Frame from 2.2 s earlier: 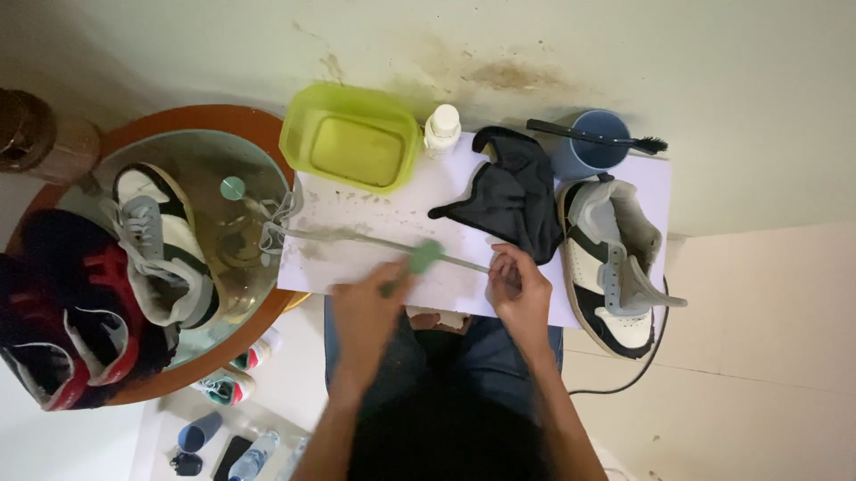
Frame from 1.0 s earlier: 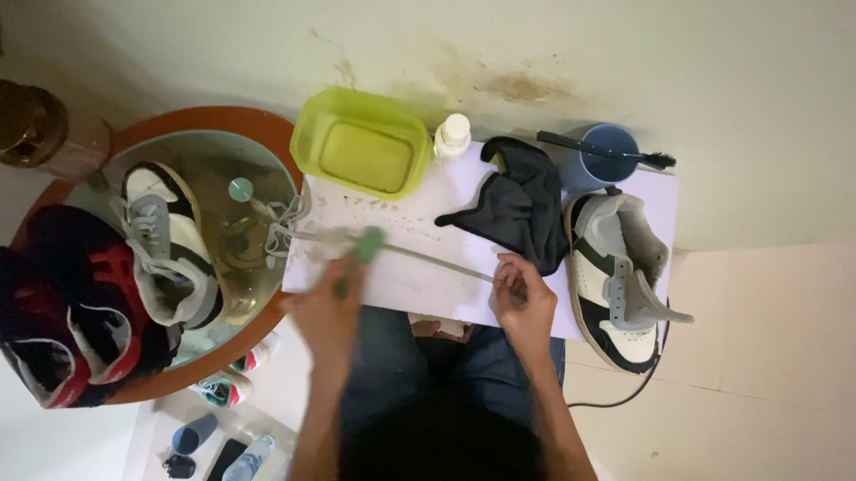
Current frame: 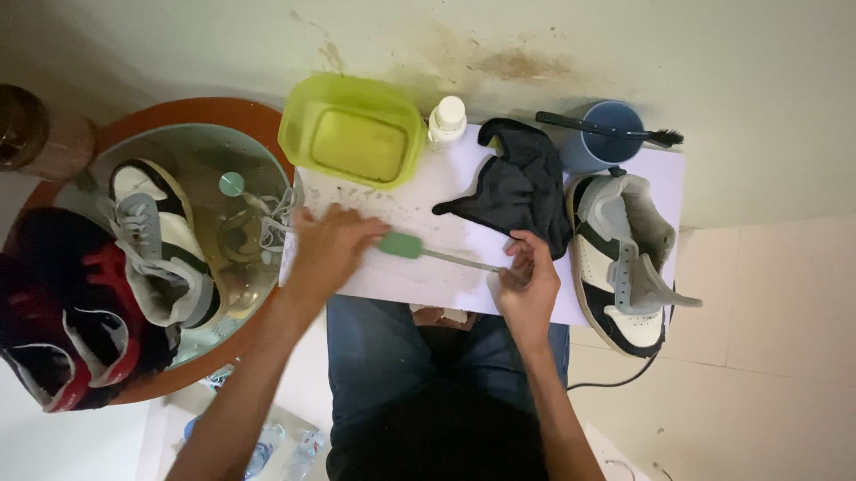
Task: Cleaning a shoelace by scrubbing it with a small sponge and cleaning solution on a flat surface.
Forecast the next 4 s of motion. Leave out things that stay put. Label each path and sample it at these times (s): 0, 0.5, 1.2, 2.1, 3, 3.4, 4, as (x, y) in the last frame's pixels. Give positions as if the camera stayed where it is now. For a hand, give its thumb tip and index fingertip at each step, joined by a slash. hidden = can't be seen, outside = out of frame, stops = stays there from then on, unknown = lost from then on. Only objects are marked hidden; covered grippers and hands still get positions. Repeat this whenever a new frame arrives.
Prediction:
small green scrub brush: (397, 244) (466, 261) (422, 240) (474, 257) (408, 245) (353, 238) (389, 253)
grey shoelace: (428, 253) (362, 237) (447, 257) (372, 240) (434, 255) (391, 247) (414, 247)
left hand: (378, 235)/(383, 241) (463, 248)/(452, 247) (420, 228)/(399, 201) (472, 247)/(455, 225) (402, 233)/(381, 220) (339, 232)/(319, 228) (375, 250)/(359, 251)
right hand: (501, 271)/(511, 235) (502, 270)/(508, 236) (500, 273)/(503, 235) (501, 271)/(505, 231) (502, 272)/(505, 233) (495, 274)/(482, 260) (481, 247)/(481, 249)

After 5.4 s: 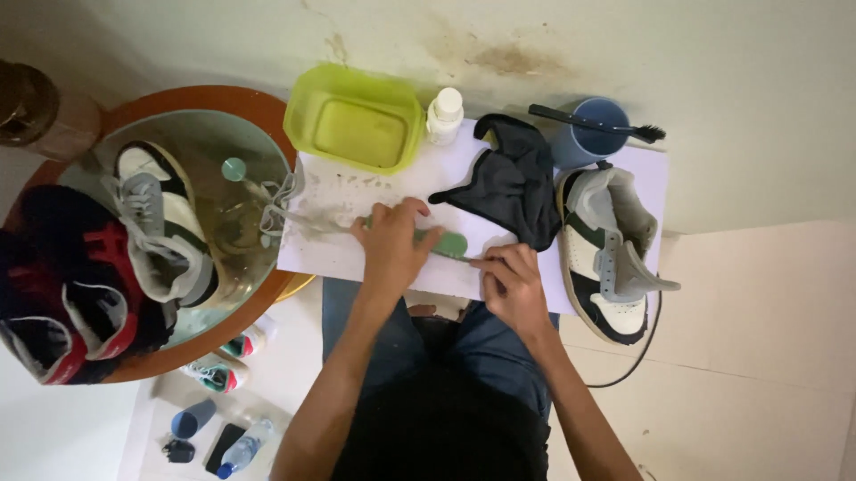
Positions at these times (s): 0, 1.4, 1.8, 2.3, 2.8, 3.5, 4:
small green scrub brush: (447, 243) (423, 252) (321, 223) (346, 236) (450, 257) (373, 239) (429, 259)
grey shoelace: (348, 230) (380, 237) (386, 238) (387, 240) (386, 241) (399, 241) (387, 236)
left hand: (439, 232)/(426, 219) (413, 270)/(402, 257) (321, 252)/(311, 251) (356, 273)/(354, 256) (434, 290)/(428, 259) (358, 259)/(360, 252) (410, 287)/(405, 268)
right hand: (489, 265)/(470, 266) (506, 270)/(486, 266) (506, 267)/(489, 269) (505, 268)/(491, 272) (508, 271)/(505, 263) (504, 268)/(487, 266) (501, 269)/(485, 272)

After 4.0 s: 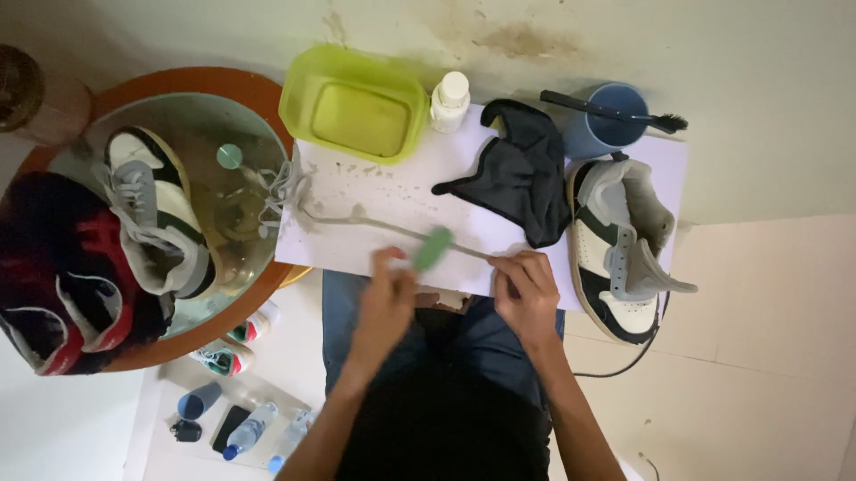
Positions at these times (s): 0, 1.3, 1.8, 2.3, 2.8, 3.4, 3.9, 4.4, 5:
small green scrub brush: (431, 250) (319, 220) (343, 205) (366, 125) (383, 152) (378, 171) (437, 258) (434, 253) (362, 234)
left hand: (411, 279)/(405, 259) (309, 252)/(299, 231) (332, 231)/(335, 217) (346, 144)/(342, 142) (363, 157)/(365, 155) (363, 196)/(357, 183) (422, 283)/(418, 259) (423, 279)/(417, 262) (363, 271)/(359, 257)
right hand: (505, 262)/(488, 265) (522, 268)/(502, 287) (516, 264)/(499, 275) (407, 144)/(409, 151) (414, 162)/(416, 169) (431, 163)/(430, 169) (495, 250)/(499, 217) stops

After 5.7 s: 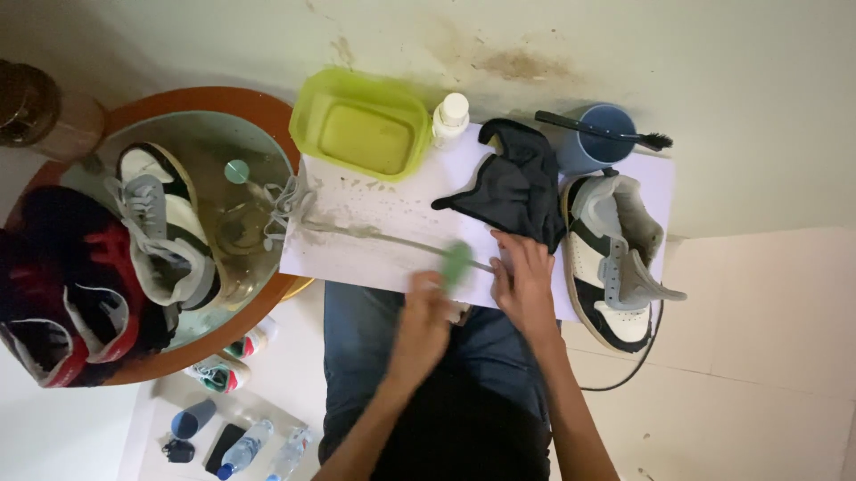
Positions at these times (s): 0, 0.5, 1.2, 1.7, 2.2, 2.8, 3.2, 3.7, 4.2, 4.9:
small green scrub brush: (453, 266) (439, 261) (441, 266) (458, 271) (467, 269) (467, 270) (404, 250) (341, 232) (343, 235) (422, 245)
left hand: (440, 295)/(441, 278) (419, 287)/(417, 283) (426, 295)/(423, 280) (438, 303)/(435, 288) (449, 296)/(452, 286) (450, 305)/(450, 285) (386, 295)/(380, 276) (338, 267)/(332, 256) (339, 272)/(331, 256) (411, 279)/(403, 267)
right hand: (495, 261)/(492, 234) (496, 260)/(489, 235) (496, 262)/(484, 259) (496, 261)/(485, 258) (493, 258)/(485, 252) (495, 259)/(487, 252) (496, 258)/(489, 251) (495, 259)/(488, 251) (496, 259)/(487, 252) (511, 257)/(495, 253)

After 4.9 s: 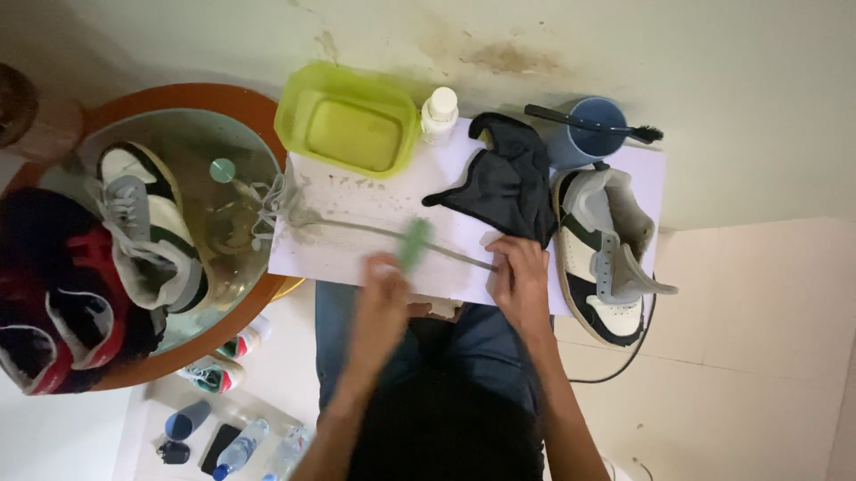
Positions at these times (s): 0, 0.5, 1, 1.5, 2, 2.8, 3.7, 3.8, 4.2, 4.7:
small green scrub brush: (413, 244) (413, 257) (380, 255) (371, 249) (357, 246) (408, 257) (407, 261) (352, 241) (388, 256) (362, 247)
grey shoelace: (379, 231) (373, 227) (362, 227) (357, 225) (351, 223) (356, 229) (355, 228) (372, 236) (354, 228) (348, 229)
left hand: (403, 279)/(395, 268) (400, 287)/(401, 279) (362, 286)/(366, 280) (360, 286)/(357, 274) (347, 282)/(344, 271) (388, 286)/(386, 275) (385, 290)/(382, 277) (340, 282)/(330, 259) (368, 287)/(362, 271) (343, 285)/(346, 254)
right hand: (503, 255)/(487, 252) (479, 266)/(474, 264) (460, 263)/(459, 266) stops

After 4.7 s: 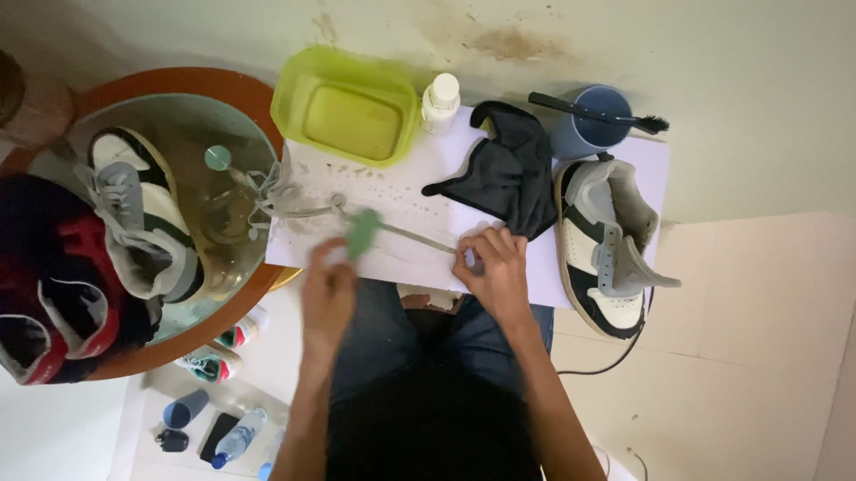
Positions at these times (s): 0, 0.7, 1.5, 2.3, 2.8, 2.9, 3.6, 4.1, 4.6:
small green scrub brush: (361, 234) (445, 257) (405, 234) (346, 219) (375, 226) (435, 253) (347, 217) (374, 223) (440, 254)
grey shoelace: (346, 215) (353, 216) (355, 212) (366, 215) (351, 211) (354, 213) (368, 214) (350, 210) (351, 211)
left hand: (342, 273)/(344, 241) (418, 285)/(428, 256) (383, 262)/(384, 242) (334, 254)/(332, 235) (356, 261)/(357, 247) (413, 275)/(421, 261) (333, 250)/(335, 230) (351, 252)/(358, 231) (417, 275)/(427, 260)

